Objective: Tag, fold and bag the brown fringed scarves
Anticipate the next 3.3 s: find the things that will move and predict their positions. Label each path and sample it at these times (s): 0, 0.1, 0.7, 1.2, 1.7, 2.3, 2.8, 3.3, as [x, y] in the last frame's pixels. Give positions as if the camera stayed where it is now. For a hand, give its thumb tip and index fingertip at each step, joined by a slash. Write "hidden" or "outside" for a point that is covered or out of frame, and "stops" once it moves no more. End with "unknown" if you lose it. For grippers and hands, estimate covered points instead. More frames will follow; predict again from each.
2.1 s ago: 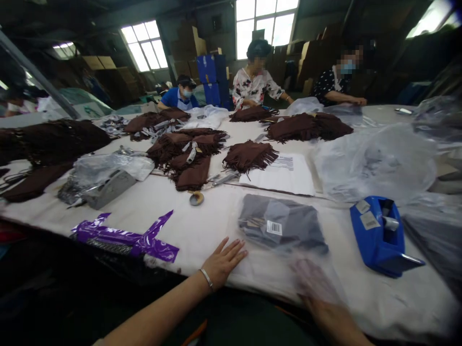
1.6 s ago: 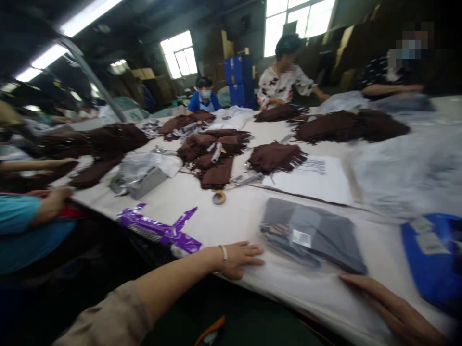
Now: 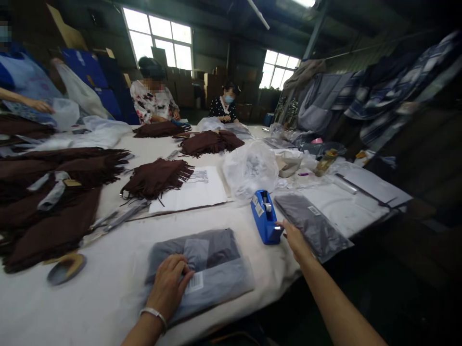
scarf packed in a frosted bag with barcode: [196, 271] [197, 271] [196, 273] [195, 273] [193, 269] [192, 267] [185, 274] [190, 270]
left hand: [191, 272]/[188, 274] [192, 272]/[188, 274] [190, 273]/[187, 275] [189, 276]/[187, 276] [189, 273]/[187, 274] [186, 275]/[183, 274] [148, 293]/[144, 301] [151, 288]/[147, 297]
right hand: [288, 221]/[281, 223] [284, 223]/[278, 226] [283, 229]/[289, 219] [226, 267]/[216, 241] [212, 264]/[203, 240] [216, 245]/[215, 226] [168, 270]/[181, 275] [164, 266]/[171, 252]

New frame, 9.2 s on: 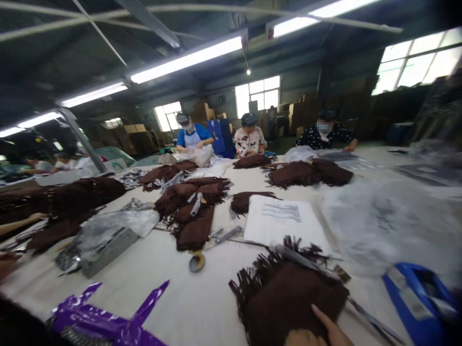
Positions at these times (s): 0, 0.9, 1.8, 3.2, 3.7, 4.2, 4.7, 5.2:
brown fringed scarf: [290, 300] [281, 228] [292, 317] [291, 321] [291, 320] [298, 324] [292, 319] [284, 312]
left hand: outside/[326, 342] [258, 299]/[263, 292] [226, 344]/[228, 327] [200, 305]/[206, 307] outside outside [235, 341]/[246, 345] [236, 341]/[246, 342]
right hand: [314, 305]/[308, 300] [298, 248]/[281, 226] outside/[259, 317] outside/[253, 332] outside/[248, 331] outside/[259, 325] [223, 290]/[229, 291] [259, 314]/[267, 286]

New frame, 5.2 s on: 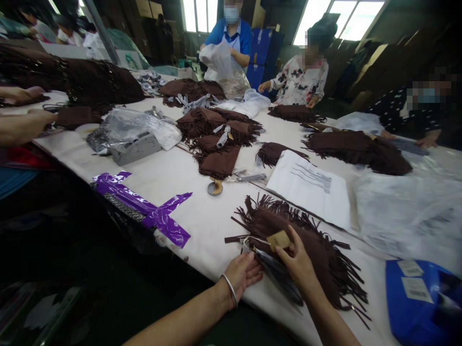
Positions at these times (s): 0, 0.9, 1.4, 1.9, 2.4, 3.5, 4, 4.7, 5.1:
brown fringed scarf: [300, 250] [299, 262] [306, 265] [297, 256] [306, 260] [297, 264] [297, 257] [300, 262] [307, 274]
left hand: [255, 253]/[258, 254] [248, 223]/[263, 225] [288, 257]/[285, 236] [324, 310]/[349, 292] [328, 298]/[364, 305] [248, 208]/[247, 214] [282, 201]/[287, 216] [294, 287]/[304, 265] [298, 293]/[305, 281]
right hand: [280, 244]/[290, 228] [290, 285]/[270, 253] [281, 291]/[277, 265] outside/[366, 325] [370, 298]/[355, 282] [395, 291]/[367, 277] [327, 222]/[316, 227] [331, 304]/[316, 283] [386, 253]/[363, 242]

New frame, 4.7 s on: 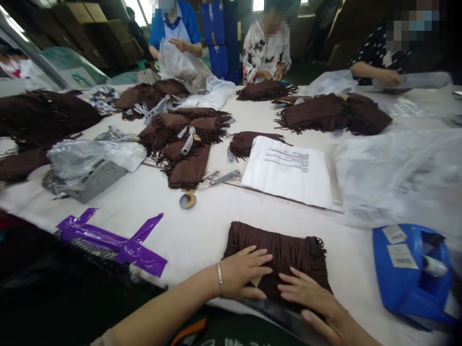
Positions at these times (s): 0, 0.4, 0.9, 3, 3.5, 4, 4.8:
brown fringed scarf: [277, 264] [280, 273] [279, 267] [255, 236] stops
left hand: [266, 302]/[276, 272] [265, 313]/[274, 294] [287, 273]/[297, 256] [275, 198]/[278, 191] [270, 195]/[270, 195] [279, 187]/[275, 187] [272, 161]/[273, 163]
right hand: [306, 312]/[288, 291] [360, 236]/[339, 226] [318, 264]/[307, 239] unknown

